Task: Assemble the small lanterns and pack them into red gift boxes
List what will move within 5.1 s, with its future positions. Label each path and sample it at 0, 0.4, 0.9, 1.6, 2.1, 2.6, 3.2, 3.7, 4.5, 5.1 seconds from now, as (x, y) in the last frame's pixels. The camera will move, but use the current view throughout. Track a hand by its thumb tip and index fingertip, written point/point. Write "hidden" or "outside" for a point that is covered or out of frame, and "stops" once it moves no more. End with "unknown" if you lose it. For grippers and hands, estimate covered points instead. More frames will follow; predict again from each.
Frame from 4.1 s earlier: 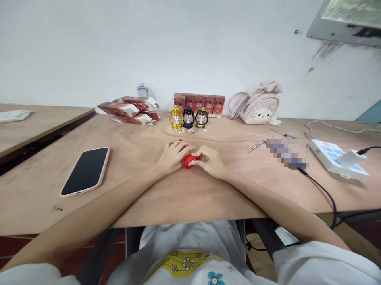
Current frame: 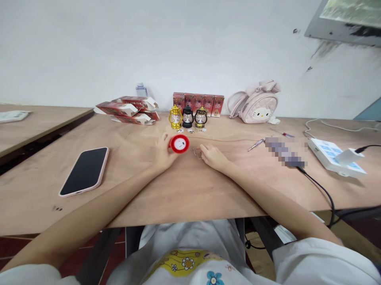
red mini lantern: (178, 144) (182, 146) (182, 147) (185, 150) (186, 150) (186, 151) (186, 152) (186, 151) (186, 152) (183, 146)
left hand: (184, 147)/(179, 138) (184, 150)/(182, 141) (183, 150)/(184, 140) (185, 154)/(189, 143) (184, 154)/(189, 143) (184, 154)/(188, 144) (185, 155)/(189, 145) (186, 154)/(188, 144) (187, 154)/(188, 145) (181, 148)/(182, 137)
right hand: (204, 153)/(198, 151) (205, 152)/(199, 150) (200, 149)/(196, 150) (196, 159)/(190, 156) (196, 158)/(190, 160) (196, 158)/(191, 160) (196, 158)/(192, 159) (196, 157)/(193, 156) (196, 157)/(194, 158) (196, 155)/(196, 153)

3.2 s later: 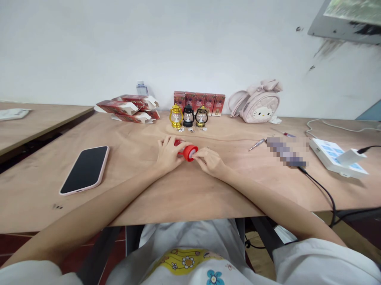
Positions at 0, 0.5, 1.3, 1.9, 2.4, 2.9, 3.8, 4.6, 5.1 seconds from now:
red mini lantern: (187, 151) (187, 151) (187, 151) (183, 145) (177, 141) (177, 139) (177, 140) (182, 143) (184, 144)
thin wire lantern handle: hidden hidden hidden hidden hidden hidden (196, 148) (200, 146) (204, 147)
left hand: (186, 154)/(189, 144) (187, 153)/(189, 143) (187, 154)/(189, 144) (182, 147)/(182, 136) (179, 136)/(172, 134) (176, 136)/(169, 134) (176, 136)/(173, 135) (181, 138)/(181, 137) (182, 138)/(185, 138)
right hand: (196, 157)/(193, 159) (197, 156)/(194, 156) (197, 156)/(194, 158) (196, 154)/(196, 152) (200, 154)/(196, 153) (198, 154)/(196, 155) (203, 149)/(198, 145) (205, 142)/(206, 143) (206, 141)/(210, 142)

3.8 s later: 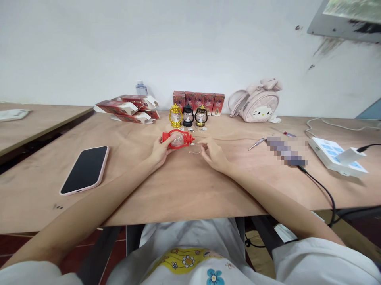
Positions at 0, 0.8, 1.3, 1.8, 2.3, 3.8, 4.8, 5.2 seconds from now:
red mini lantern: (177, 140) (182, 143) stops
thin wire lantern handle: (196, 148) (200, 146) (203, 147) (203, 147) (203, 147) (201, 149) (203, 147) (203, 146)
left hand: (176, 135)/(172, 135) (180, 138)/(181, 137) (181, 138)/(185, 138) (181, 138)/(185, 138) (180, 138)/(184, 139) (180, 140)/(185, 141) (183, 144)/(183, 136) (181, 139)/(183, 138)
right hand: (203, 148)/(197, 145) (205, 141)/(206, 142) (206, 141)/(209, 142) (206, 141)/(209, 142) (206, 141)/(208, 141) (201, 143)/(201, 147) (203, 139)/(203, 144) (202, 140)/(202, 143)

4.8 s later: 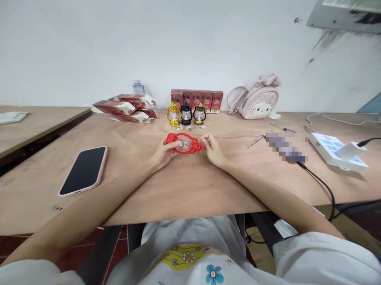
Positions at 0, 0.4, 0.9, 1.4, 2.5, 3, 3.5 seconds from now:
red mini lantern: (184, 143) (182, 143) (182, 141) (186, 142) (192, 145) (218, 138) (221, 137)
left hand: (181, 142)/(180, 135) (179, 138)/(181, 137) (177, 137)/(181, 137) (184, 143)/(180, 140) (189, 146)/(186, 142) (149, 123)/(145, 115) (127, 111)/(130, 106)
right hand: (201, 138)/(202, 142) (200, 138)/(200, 141) (200, 138)/(202, 138) (206, 134)/(208, 138) (195, 143)/(195, 140) (212, 131)/(219, 127) (212, 138)/(220, 127)

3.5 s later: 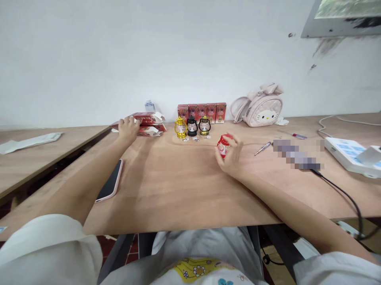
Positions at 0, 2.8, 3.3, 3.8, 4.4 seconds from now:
red gift box: (130, 125) (161, 157) (173, 160) (171, 159) (177, 159)
left hand: (141, 127)/(143, 123) (187, 168)/(187, 154) (193, 178)/(189, 159) (191, 174)/(189, 159) (191, 176)/(199, 165)

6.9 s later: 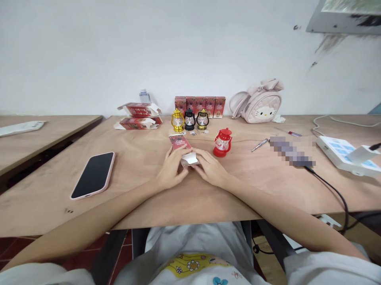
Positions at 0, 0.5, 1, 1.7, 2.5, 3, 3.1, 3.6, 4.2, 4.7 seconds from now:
red gift box: (182, 148) (186, 148) (185, 148) (189, 148) (190, 149) (192, 150) (192, 150) (193, 149) stops
left hand: (185, 167)/(192, 152) (182, 169)/(195, 154) (183, 168)/(188, 161) (187, 166)/(189, 160) (189, 169)/(192, 159) (188, 170)/(195, 162) (188, 170)/(195, 161) (186, 168)/(195, 160) (190, 167)/(193, 156) (190, 167)/(193, 159)
right hand: (194, 165)/(189, 159) (193, 166)/(192, 159) (202, 165)/(193, 165) (199, 166)/(189, 165) (201, 165)/(192, 167) (208, 166)/(202, 170) (208, 166)/(203, 171) (204, 169)/(194, 171) (203, 166)/(193, 165) (199, 167)/(192, 157)

